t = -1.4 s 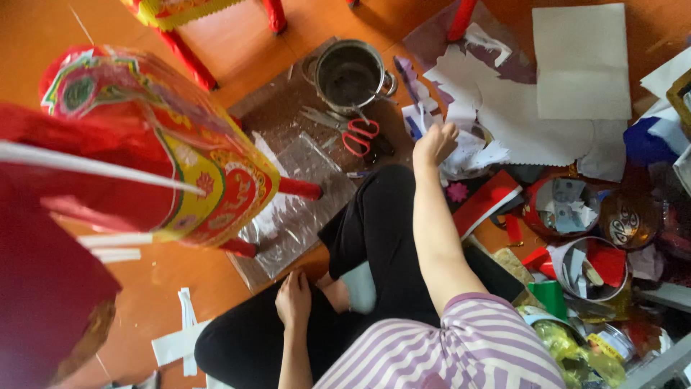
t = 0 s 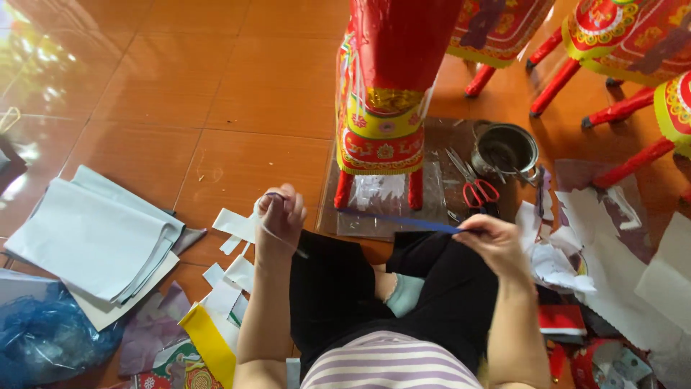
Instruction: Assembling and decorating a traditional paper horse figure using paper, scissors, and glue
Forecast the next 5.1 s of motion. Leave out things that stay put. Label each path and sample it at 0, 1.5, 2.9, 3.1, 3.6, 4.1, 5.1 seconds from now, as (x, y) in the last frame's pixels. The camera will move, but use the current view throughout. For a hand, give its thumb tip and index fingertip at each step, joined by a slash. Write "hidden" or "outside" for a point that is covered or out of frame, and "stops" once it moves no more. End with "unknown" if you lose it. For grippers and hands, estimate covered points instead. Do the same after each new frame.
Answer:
blue paper strip: (383, 219) (409, 91) (388, 102) (387, 102) (388, 103) (389, 103) hidden
left hand: (278, 194)/(286, 200) (307, 82)/(309, 80) (362, 62)/(360, 53) (358, 60)/(356, 52) (349, 58)/(348, 51) (343, 75)/(364, 71) (298, 206)/(299, 199)
right hand: (455, 236)/(458, 229) (542, 98)/(547, 97) (424, 45)/(428, 48) (423, 41)/(423, 41) (436, 55)/(428, 44) (444, 70)/(419, 44) (427, 229)/(419, 223)

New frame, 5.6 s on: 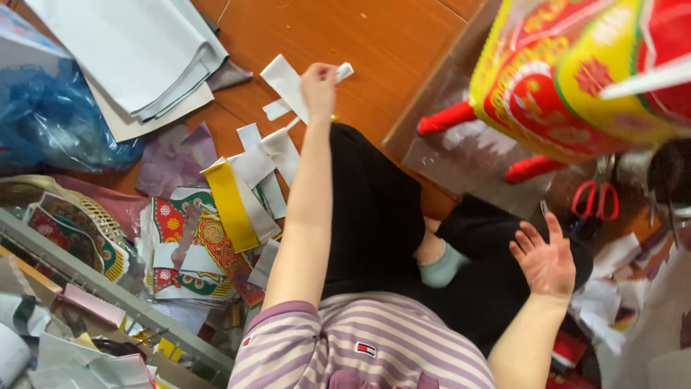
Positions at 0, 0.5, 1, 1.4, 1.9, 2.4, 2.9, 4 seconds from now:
white paper tassel: (341, 73) (346, 63) (350, 88) (462, 213) (456, 196) (429, 188) (433, 187) (477, 251)
white paper tassel: hidden hidden hidden hidden (497, 216) (591, 186) (607, 189) (532, 248)
left hand: (334, 68)/(337, 71) (341, 74)/(347, 67) (368, 81)/(370, 79) (440, 203)/(433, 191) (413, 170)/(414, 157) (414, 167)/(412, 163) (425, 175)/(433, 159) (461, 244)/(482, 221)
right hand: (565, 239)/(548, 212) (571, 233)/(552, 207) (555, 226)/(545, 204) (446, 216)/(461, 199) (576, 214)/(588, 215) (659, 152)/(655, 140) (647, 150)/(651, 140) (523, 263)/(523, 266)

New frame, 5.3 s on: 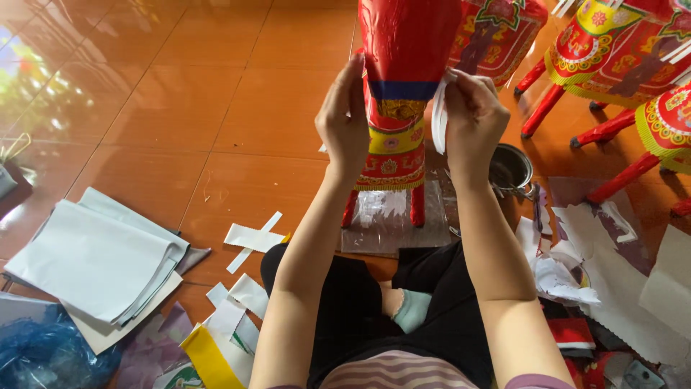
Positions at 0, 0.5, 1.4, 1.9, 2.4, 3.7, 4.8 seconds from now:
white paper tassel: hidden hidden (371, 141) (375, 124) (375, 165) stops
white paper tassel: (439, 113) (426, 143) (425, 134) (419, 139) (431, 157) stops
left hand: (359, 82)/(355, 59) (365, 111)/(365, 73) (350, 103)/(350, 68) (358, 103)/(365, 69) (358, 105)/(364, 71) (356, 257)/(357, 253) (366, 261)/(368, 257)
right hand: (446, 80)/(447, 69) (442, 88)/(444, 70) (447, 97)/(442, 80) (438, 104)/(439, 76) (443, 103)/(440, 78) unknown

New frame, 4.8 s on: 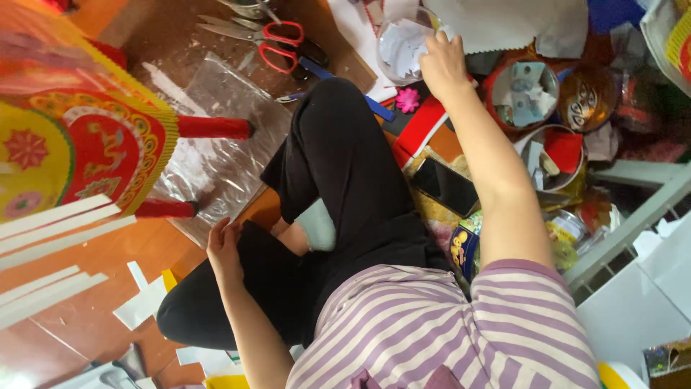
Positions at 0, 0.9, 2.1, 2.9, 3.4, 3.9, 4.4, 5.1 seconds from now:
white feathered paper cutout: (410, 49) (408, 52) (347, 111) hidden hidden hidden hidden hidden
right hand: (427, 62)/(424, 62) (425, 60)/(435, 56) (337, 90)/(342, 83) unknown

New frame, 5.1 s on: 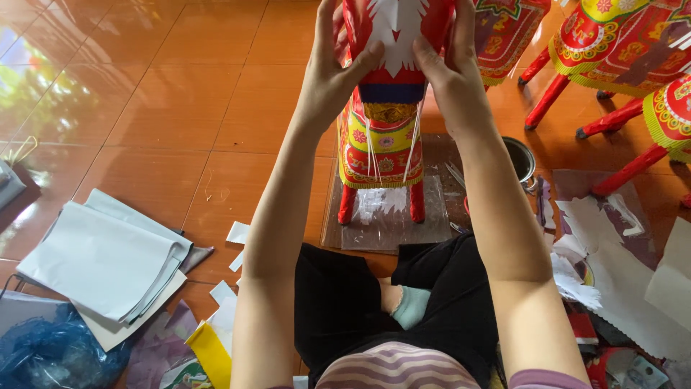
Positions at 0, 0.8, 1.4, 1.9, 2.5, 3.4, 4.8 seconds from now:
left hand: (378, 44)/outside (343, 101)/(355, 78) (358, 249)/(358, 246) (359, 254)/(360, 250) (354, 259)/(355, 256) (356, 260)/(354, 257) (405, 244)/(405, 243)
right hand: (417, 35)/outside (466, 134)/(459, 105) (542, 369)/(545, 375) outside outside outside (433, 250)/(434, 242)

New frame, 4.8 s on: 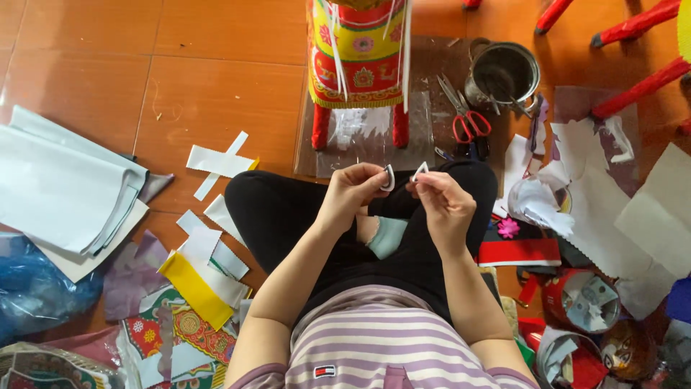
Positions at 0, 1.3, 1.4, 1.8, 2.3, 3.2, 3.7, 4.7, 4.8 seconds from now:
black and white paper eye: (388, 178) outside outside outside outside outside outside outside outside
black and white paper eye: (420, 173) outside outside outside outside outside outside outside outside
left hand: (385, 174)/(385, 173) outside outside outside outside outside outside outside outside
right hand: (416, 183)/(417, 174) outside outside outside outside outside outside (499, 19)/outside (500, 83)/(494, 68)

